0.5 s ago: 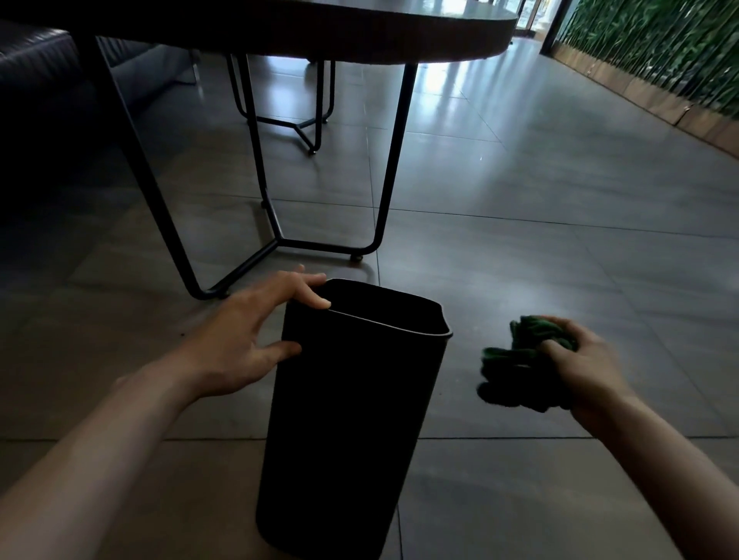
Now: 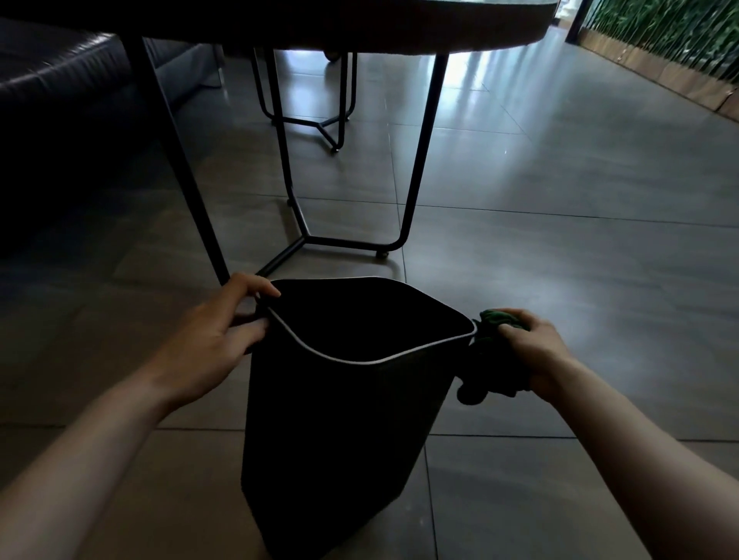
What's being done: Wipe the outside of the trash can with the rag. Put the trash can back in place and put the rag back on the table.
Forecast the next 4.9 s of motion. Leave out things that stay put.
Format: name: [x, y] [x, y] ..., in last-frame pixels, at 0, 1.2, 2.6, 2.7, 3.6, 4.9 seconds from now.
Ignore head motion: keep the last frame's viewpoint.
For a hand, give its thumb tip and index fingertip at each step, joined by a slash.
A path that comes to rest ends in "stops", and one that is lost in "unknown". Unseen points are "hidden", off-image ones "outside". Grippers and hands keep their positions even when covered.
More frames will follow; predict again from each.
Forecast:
black trash can: [346, 398] [371, 343] [368, 337] stops
dark green rag: [491, 357] [484, 357] [610, 248] [593, 253] [556, 183] hidden
left hand: [272, 318]/[284, 293] [281, 292]/[298, 276] [639, 277]/[617, 171] [623, 287]/[607, 201] [462, 151]/[509, 130] unknown
right hand: [501, 328]/[488, 315] [468, 304]/[462, 316] [603, 333]/[591, 162] [582, 316]/[577, 204] [587, 209]/[562, 149] unknown

